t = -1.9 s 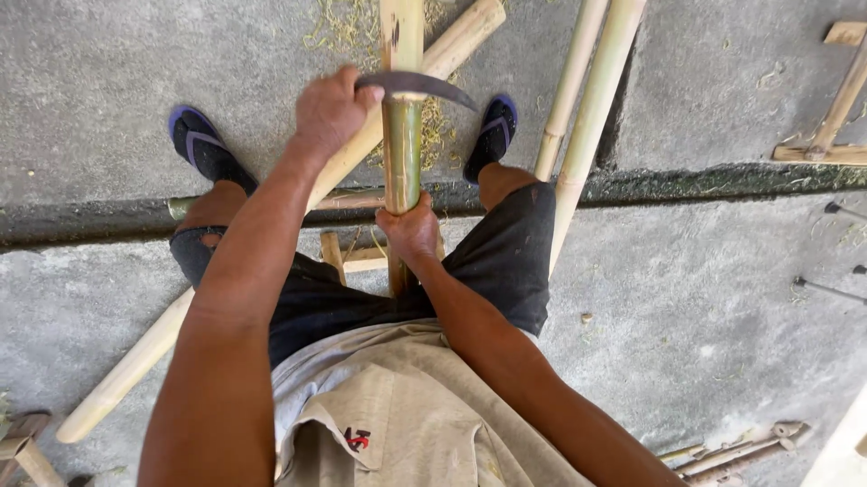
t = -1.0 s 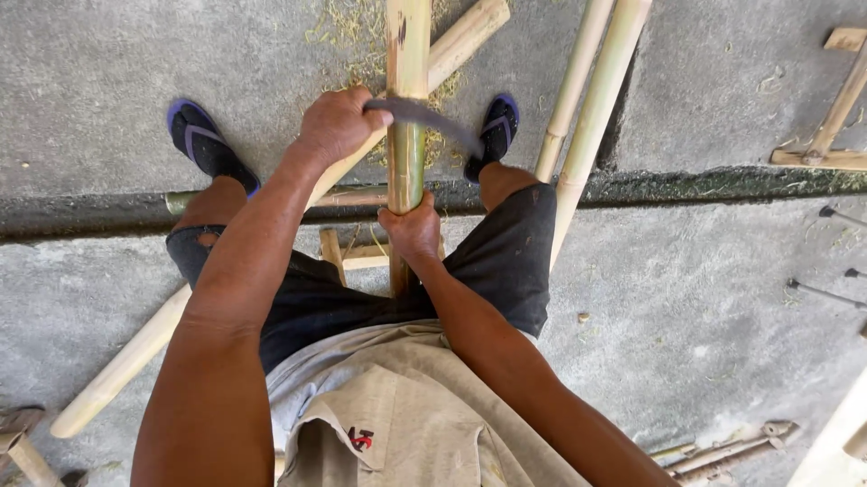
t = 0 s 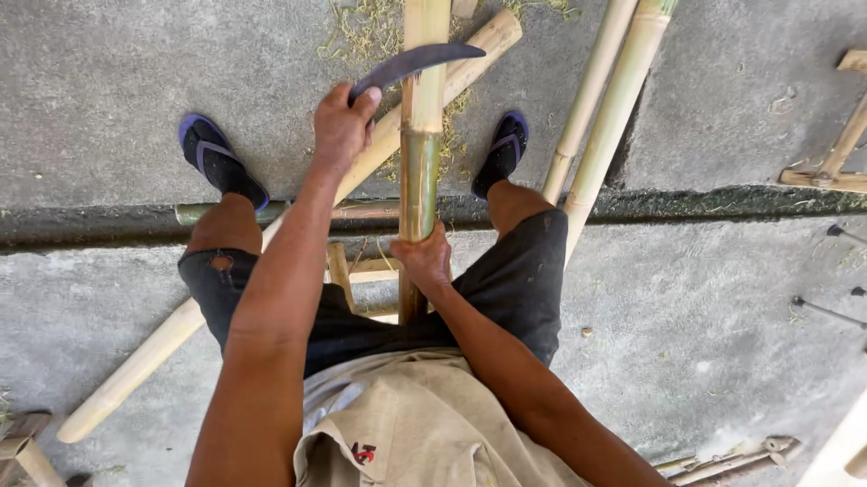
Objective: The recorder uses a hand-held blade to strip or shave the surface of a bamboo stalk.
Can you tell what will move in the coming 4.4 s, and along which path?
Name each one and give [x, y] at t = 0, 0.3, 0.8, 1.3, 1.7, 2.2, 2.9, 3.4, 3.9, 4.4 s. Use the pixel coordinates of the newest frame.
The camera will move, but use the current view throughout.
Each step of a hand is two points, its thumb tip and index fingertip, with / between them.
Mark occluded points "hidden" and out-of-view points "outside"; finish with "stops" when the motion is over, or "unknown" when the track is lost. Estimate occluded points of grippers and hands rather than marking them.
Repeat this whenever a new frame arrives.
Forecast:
curved sickle blade: [404, 64] [359, 104] [339, 153] [299, 224] [306, 215] [321, 197] [389, 104] [413, 39] [412, 80] [413, 128]
thick bamboo pole with a green strip: [420, 165] [420, 173] [421, 177] [412, 177] [403, 192] [405, 187] [423, 177] stops
left hand: [378, 95]/[370, 111] [347, 133]/[346, 151] [329, 187]/[329, 203] [297, 267]/[311, 270] [301, 257]/[309, 265] [310, 236]/[313, 248] [358, 128]/[348, 146] [390, 50]/[371, 51] [389, 92]/[369, 101] [389, 136]/[372, 142]
right hand: [397, 244]/[422, 228] [400, 274]/[404, 241] [403, 261]/[408, 231] [393, 169]/[444, 115] [383, 248]/[435, 200] [384, 248]/[433, 208] [460, 96]/[465, 65] [459, 49]/[457, 34] [454, 84]/[457, 80] [453, 134]/[459, 125]

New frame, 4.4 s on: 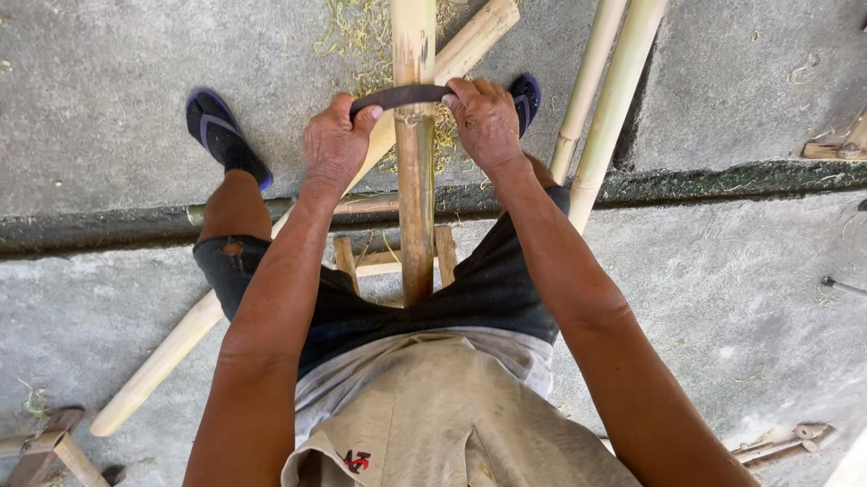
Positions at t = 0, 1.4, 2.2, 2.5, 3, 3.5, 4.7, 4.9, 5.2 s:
curved sickle blade: [402, 95] [408, 77] [409, 87] [410, 35] [404, 99] [407, 97] [411, 36] [412, 87] [409, 50]
left hand: [376, 105]/[359, 112] [386, 85]/[364, 100] [382, 91]/[364, 100] [385, 51]/[365, 61] [381, 111]/[360, 116] [381, 115]/[364, 115] [381, 52]/[366, 52] [383, 99]/[368, 107] [377, 65]/[365, 75]
right hand: [446, 100]/[452, 89] [454, 82]/[454, 70] [455, 91]/[458, 70] [453, 39]/[457, 26] [451, 106]/[456, 84] [452, 102]/[458, 80] [455, 37]/[461, 25] [457, 92]/[464, 78] [457, 48]/[463, 34]

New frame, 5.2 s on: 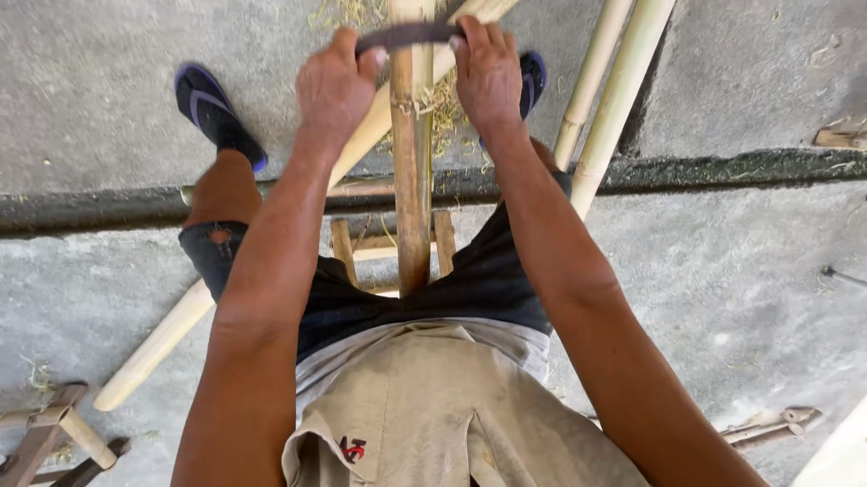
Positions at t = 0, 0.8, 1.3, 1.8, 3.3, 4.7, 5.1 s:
curved sickle blade: [408, 34] [409, 64] [414, 68] [391, 46] [412, 75] [416, 72] [415, 66]
left hand: [374, 50]/[362, 61] [378, 88]/[367, 96] [376, 89]/[367, 95] [369, 85]/[360, 87] [376, 82]/[365, 94] [383, 75]/[366, 77] [382, 77]/[363, 76]
right hand: [458, 31]/[465, 16] [461, 62]/[471, 47] [382, 192]/[441, 156] [391, 196]/[428, 169] [391, 190]/[428, 165] [394, 188]/[427, 165] [394, 187]/[437, 160]

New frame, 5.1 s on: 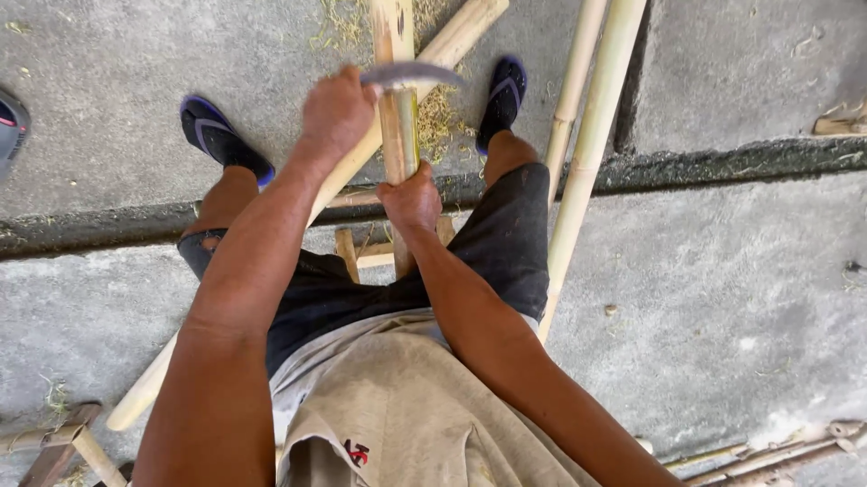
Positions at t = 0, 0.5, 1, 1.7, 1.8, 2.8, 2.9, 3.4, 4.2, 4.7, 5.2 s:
curved sickle blade: [401, 72] [393, 41] [387, 19] [393, 73] [399, 72] [329, 124] [322, 125] [343, 66] outside [392, 62] [400, 27]
left hand: [370, 82]/[352, 83] [370, 73]/[356, 80] [357, 38]/[340, 46] [364, 59]/[349, 64] [387, 104]/[375, 107] [323, 164]/[329, 179] [317, 161]/[324, 175] [325, 106]/[328, 124] [365, 13]/outside [368, 74]/[355, 82] [368, 41]/[357, 53]
right hand: [386, 188]/[428, 163] [385, 184]/[419, 161] [386, 189]/[421, 166] [390, 186]/[425, 168] [390, 184]/[424, 165] [387, 208]/[415, 185] [384, 213]/[404, 184] [435, 94]/[457, 59] [428, 6]/outside [428, 68]/[441, 59] [448, 27]/[451, 23]

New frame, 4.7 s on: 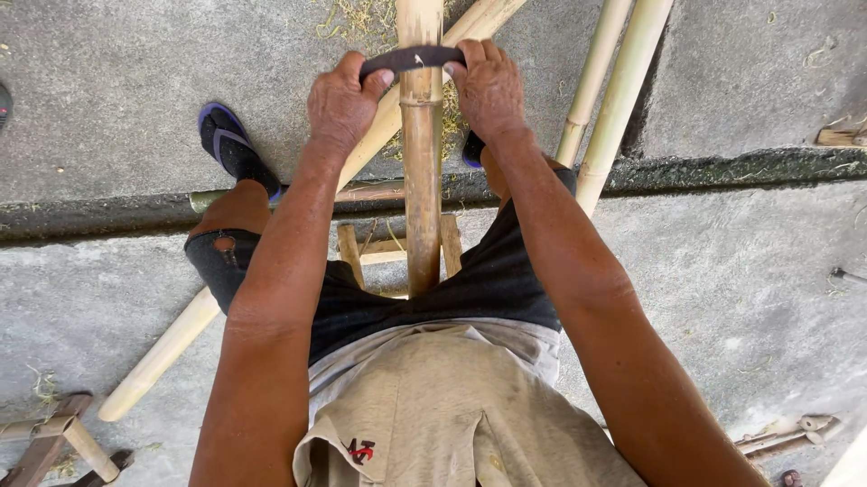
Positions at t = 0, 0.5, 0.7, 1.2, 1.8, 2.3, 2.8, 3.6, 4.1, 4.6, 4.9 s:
curved sickle blade: [410, 58] [420, 22] [427, 18] [420, 65] [419, 9] [418, 93] [420, 25] [422, 51] [416, 2] [415, 42] [419, 85]
left hand: [386, 70]/[372, 78] [387, 36]/[375, 48] [394, 29]/[380, 35] [386, 73]/[375, 85] [380, 10]/[371, 11] [386, 96]/[373, 108] [385, 31]/[373, 44] [389, 56]/[375, 68] outside/[371, 2] [383, 46]/[370, 61] [384, 86]/[374, 98]
right hand: [447, 66]/[460, 56] [470, 25]/[472, 20] [475, 20]/[474, 6] [465, 69]/[469, 65] [467, 2]/[472, 1] [465, 94]/[471, 84] [469, 27]/[472, 24] [464, 49]/[463, 49] [459, 2]/outside [461, 46]/[463, 42] [462, 91]/[469, 73]

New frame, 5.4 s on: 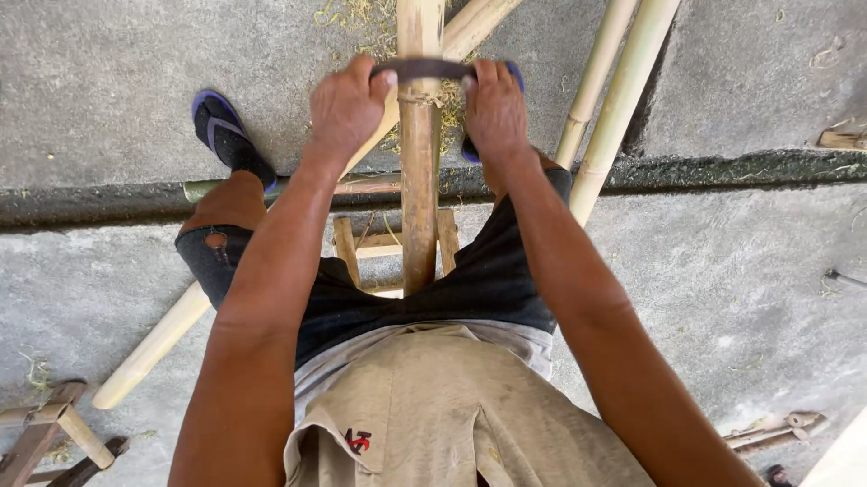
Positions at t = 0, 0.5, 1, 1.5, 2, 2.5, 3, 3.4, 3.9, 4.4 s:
curved sickle blade: [421, 68] [439, 76] [403, 28] [430, 88] [410, 18] [430, 66] [420, 36] [415, 45] [416, 20] [414, 11]
thick bamboo pole with a green strip: [420, 143] [418, 142] [410, 137] [411, 141] [415, 137] [413, 138] [412, 138] [412, 128] stops
left hand: [387, 76]/[375, 91] [387, 72]/[377, 82] [379, 71]/[368, 81] [390, 77]/[379, 85] [377, 32]/[364, 42] [393, 56]/[375, 60] [390, 65]/[375, 69] [390, 75]/[381, 80] [391, 32]/[375, 49] [386, 24]/[373, 41]
right hand: [470, 76]/[477, 68] [386, 196]/[427, 179] [393, 188]/[432, 173] [392, 189]/[420, 174] [396, 188]/[423, 171] [394, 190]/[420, 178] [395, 184]/[421, 175] [395, 185]/[428, 173] [469, 9]/outside [469, 9]/[483, 18]

